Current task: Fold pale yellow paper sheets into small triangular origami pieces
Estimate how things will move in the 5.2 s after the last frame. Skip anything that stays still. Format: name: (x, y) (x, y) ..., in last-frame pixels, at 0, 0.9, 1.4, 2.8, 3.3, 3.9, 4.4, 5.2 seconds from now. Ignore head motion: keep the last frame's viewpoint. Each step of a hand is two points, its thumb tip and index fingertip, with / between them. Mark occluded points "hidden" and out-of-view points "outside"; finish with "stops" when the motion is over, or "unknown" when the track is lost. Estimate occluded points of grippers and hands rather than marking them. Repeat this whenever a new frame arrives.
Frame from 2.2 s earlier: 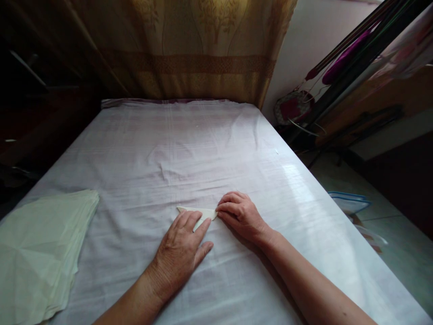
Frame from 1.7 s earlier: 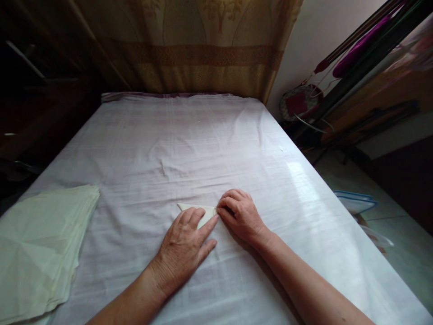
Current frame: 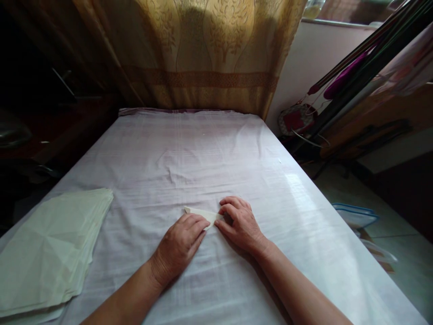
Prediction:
small folded pale yellow paper: (206, 217) (201, 220) (200, 212) (198, 206) (196, 193) (192, 193) (192, 193) (194, 205)
left hand: (204, 231)/(211, 225) (189, 214)/(191, 214) (188, 209)/(188, 210) (186, 215)/(189, 200) (184, 192)/(187, 188) (189, 202)/(194, 194) (192, 201)/(197, 202) (190, 200)/(194, 203)
right hand: (218, 220)/(220, 216) (217, 220)/(221, 220) (220, 216)/(214, 217) (217, 209)/(211, 209) (207, 192)/(203, 194) (198, 203)/(192, 197) (192, 208)/(183, 200) (208, 196)/(202, 194)

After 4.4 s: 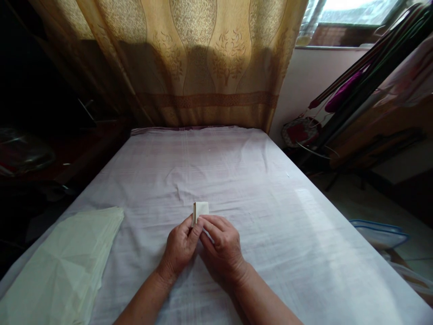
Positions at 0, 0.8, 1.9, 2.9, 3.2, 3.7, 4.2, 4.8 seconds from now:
small folded pale yellow paper: (201, 212) (203, 224) (209, 234) stops
left hand: (202, 221)/(207, 221) (200, 220)/(203, 222) (207, 229)/(205, 230) (208, 229)/(205, 231) (207, 225)/(204, 229) (206, 227)/(205, 233) (207, 227)/(206, 231) (203, 223)/(204, 229)
right hand: (202, 228)/(193, 220) (218, 215)/(212, 213) (213, 220)/(212, 224) stops

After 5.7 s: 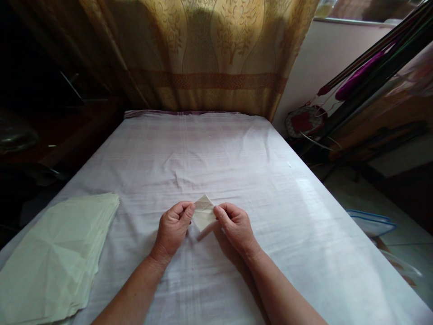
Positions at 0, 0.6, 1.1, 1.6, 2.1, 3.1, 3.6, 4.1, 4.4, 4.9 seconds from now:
small folded pale yellow paper: (204, 213) (202, 211) (207, 214) (210, 221) (201, 209) (200, 212) (201, 209) (204, 212) (204, 214) (207, 219)
left hand: (196, 206)/(196, 211) (194, 202)/(195, 203) (197, 209)/(199, 201) (202, 220)/(209, 217) (198, 217)/(199, 217) (196, 235)/(206, 220) (198, 239)/(207, 219) (196, 239)/(205, 220) (201, 244)/(205, 221) (204, 219)/(207, 210)
right hand: (215, 207)/(215, 219) (215, 206)/(215, 221) (217, 206)/(220, 219) (218, 205)/(216, 201) (205, 219)/(198, 205) (209, 219)/(203, 206) (208, 207)/(205, 194) (219, 226)/(215, 211) (208, 246)/(201, 222) (211, 244)/(207, 220)

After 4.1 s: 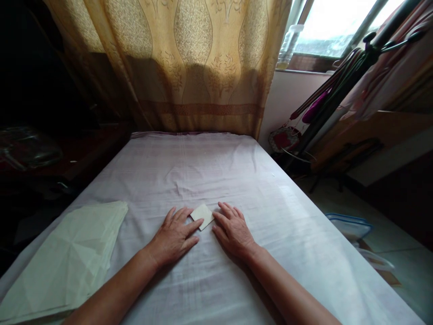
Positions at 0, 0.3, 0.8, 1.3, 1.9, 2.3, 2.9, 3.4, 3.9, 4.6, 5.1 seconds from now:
small folded pale yellow paper: (202, 216) (202, 217) (205, 221) (205, 221) (203, 221) (204, 220) (204, 221) (203, 221) (205, 221) (207, 218) (207, 224)
left hand: (196, 239)/(203, 223) (201, 244)/(204, 224) (202, 222)/(205, 214) (198, 226)/(201, 211) (191, 215)/(200, 208) (195, 218)/(200, 208) (196, 223)/(201, 209) (191, 216)/(197, 206) (196, 241)/(203, 224) (203, 223)/(202, 221) (199, 212)/(202, 212)
right hand: (216, 227)/(212, 215) (207, 244)/(200, 223) (209, 242)/(205, 222) (211, 249)/(203, 232) (211, 249)/(203, 232) (213, 249)/(206, 232) (213, 240)/(210, 219) (214, 239)/(210, 220) (215, 238)/(211, 220) (216, 235)/(211, 216) (216, 214)/(211, 212)

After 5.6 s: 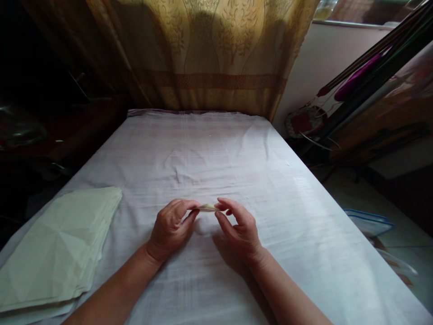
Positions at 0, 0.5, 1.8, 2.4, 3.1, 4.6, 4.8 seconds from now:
small folded pale yellow paper: (207, 209) (203, 216) stops
left hand: (196, 211)/(200, 207) (192, 226)/(197, 219) (202, 227)/(200, 222) (196, 219)/(194, 221) (194, 217)/(192, 222) (195, 214)/(191, 219) (196, 213)/(192, 218)
right hand: (220, 212)/(216, 201) (209, 225)/(204, 216) (211, 230)/(202, 221) (211, 218)/(209, 221) (213, 213)/(216, 218) (215, 210)/(218, 216) (215, 210)/(218, 216)

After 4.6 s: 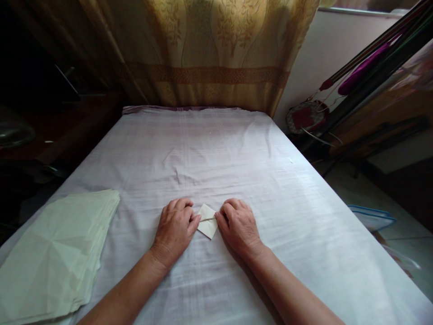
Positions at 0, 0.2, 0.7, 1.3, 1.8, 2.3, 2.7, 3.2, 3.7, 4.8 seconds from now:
left hand: (197, 216)/(193, 222) (197, 215)/(194, 221) (196, 224)/(204, 220) (198, 224)/(198, 220) (172, 220)/(170, 198) (195, 224)/(192, 226) (194, 219)/(190, 225) (195, 218)/(192, 224) (204, 230)/(211, 222) (204, 232)/(209, 221)
right hand: (217, 212)/(221, 218) (217, 211)/(221, 217) (214, 220)/(208, 215) (216, 218)/(217, 223) (217, 218)/(219, 223) (214, 218)/(216, 223) (215, 217)/(218, 223) (215, 214)/(218, 222) (215, 214)/(218, 221) (216, 215)/(218, 217)

